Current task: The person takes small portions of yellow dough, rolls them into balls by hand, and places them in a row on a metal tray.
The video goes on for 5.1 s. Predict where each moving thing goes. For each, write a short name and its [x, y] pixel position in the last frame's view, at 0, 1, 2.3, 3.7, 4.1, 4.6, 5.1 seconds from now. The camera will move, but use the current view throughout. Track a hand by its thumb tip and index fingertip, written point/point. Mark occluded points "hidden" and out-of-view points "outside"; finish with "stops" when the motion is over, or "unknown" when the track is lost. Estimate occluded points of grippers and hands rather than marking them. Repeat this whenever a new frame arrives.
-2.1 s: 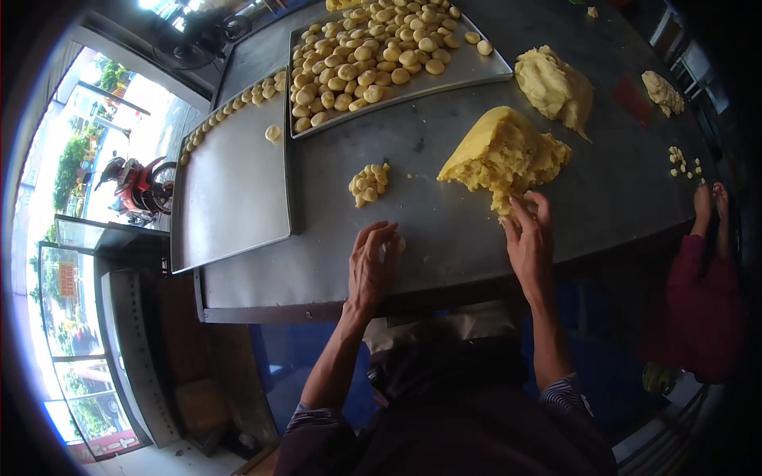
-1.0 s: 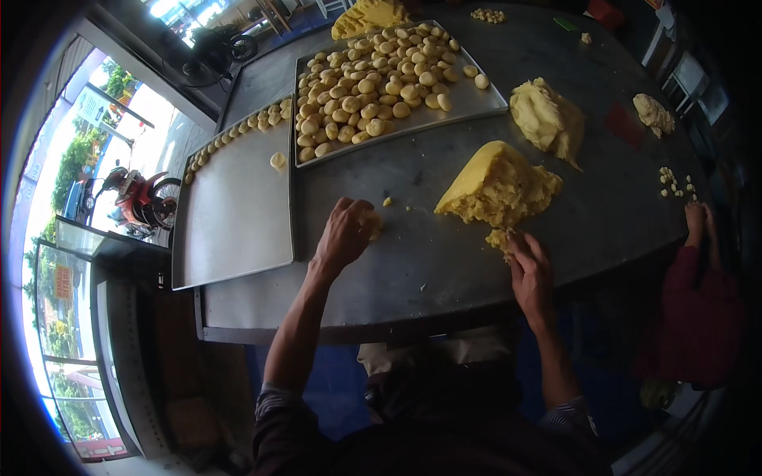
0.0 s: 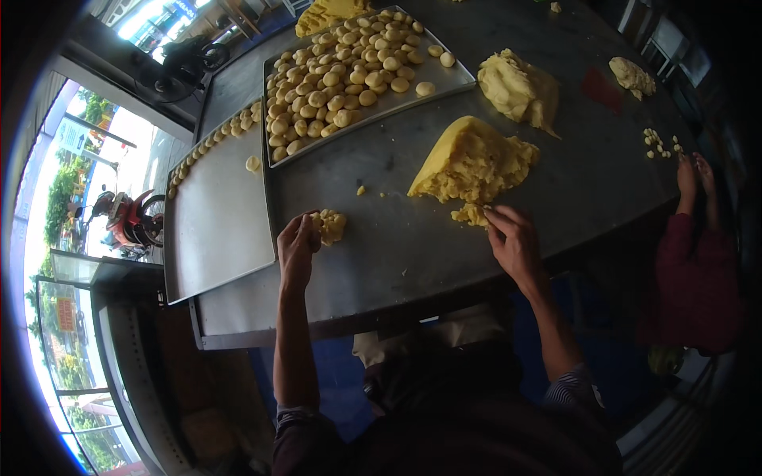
small pale dough piece: [314, 221] hidden hidden [408, 260] [411, 258] [412, 265] [400, 264]
small lump of yellow filling: [487, 213] [505, 219] [416, 262] [413, 257] [413, 254] [413, 263] hidden
left hand: [304, 215]/[316, 212] [312, 252]/[316, 228] [389, 225]/[382, 225] [418, 260]/[409, 255] [430, 261]/[415, 252] [429, 268]/[419, 253] [433, 269]/[429, 257]
right hand: [492, 226]/[487, 209] [511, 227]/[511, 198] [426, 275]/[412, 260] [422, 267]/[411, 251] [422, 254]/[415, 237] [419, 265]/[412, 257] [421, 259]/[408, 230]

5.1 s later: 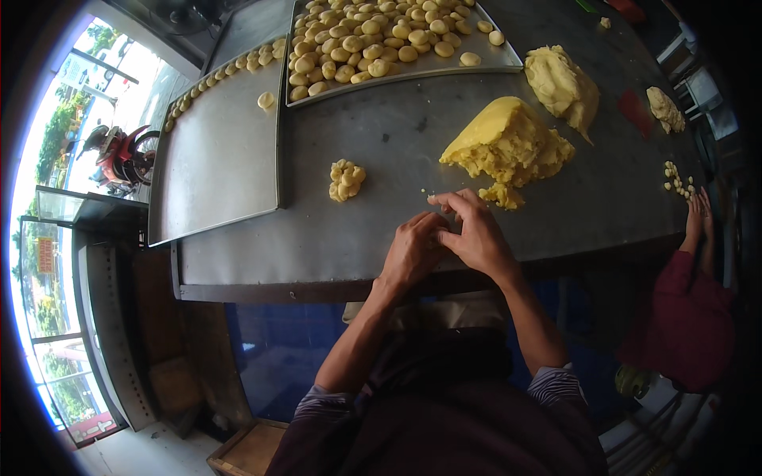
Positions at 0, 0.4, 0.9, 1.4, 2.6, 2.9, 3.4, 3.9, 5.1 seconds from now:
small pale dough piece: [415, 235] [404, 232] [392, 230] hidden hidden hidden hidden hidden hidden
small lump of yellow filling: hidden hidden hidden hidden [524, 192] [517, 198] [529, 207] [471, 224] hidden
left hand: [448, 246]/[446, 232] [419, 220]/[421, 226] [405, 218]/[406, 211] [415, 169]/[405, 163] [426, 187]/[409, 170] [427, 207]/[419, 186] [406, 203]/[394, 184] [407, 212]/[407, 205] [440, 213]/[431, 213]
right hand: [439, 233]/[432, 200] [516, 204]/[514, 188] [528, 203]/[532, 186] [519, 207]/[518, 194] [526, 201]/[519, 181] [519, 218]/[519, 192] [533, 216]/[534, 189] [476, 240]/[474, 209] [497, 210]/[497, 190]

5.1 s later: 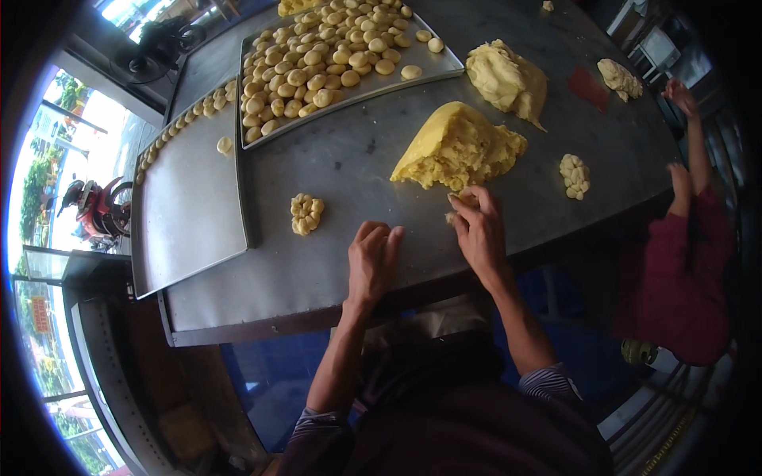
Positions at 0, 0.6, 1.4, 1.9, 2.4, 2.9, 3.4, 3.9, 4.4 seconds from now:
small pale dough piece: hidden hidden hidden hidden [264, 214] [313, 236] [360, 256] [364, 247] [344, 252]
small lump of yellow filling: hidden hidden [473, 206] [464, 216] [465, 199] [487, 194] [477, 201] [481, 221] [392, 216]
left hand: [399, 229]/[391, 230] [384, 243]/[385, 233] [370, 227]/[364, 219] [302, 203]/[298, 185] [256, 203]/[261, 201] [369, 216]/[351, 202] [379, 205]/[369, 186] [359, 255]/[351, 240] [328, 242]/[337, 241]
right hand: [457, 215]/[453, 196] [466, 194]/[473, 177] [479, 218]/[481, 191] [468, 228]/[470, 199] [469, 215]/[467, 191] [490, 204]/[492, 176] [484, 209]/[475, 191] [484, 236]/[475, 225] [409, 225]/[391, 218]

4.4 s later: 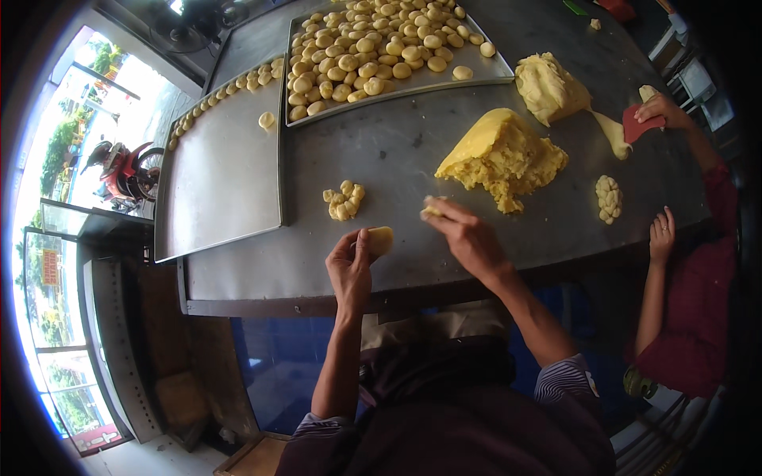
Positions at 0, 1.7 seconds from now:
small pale dough piece: [379, 240] [436, 237]
small lump of yellow filling: [431, 211] [437, 235]
left hand: [365, 229]/[372, 228] [456, 240]/[441, 224]
right hand: [446, 222]/[430, 213] [521, 215]/[518, 201]

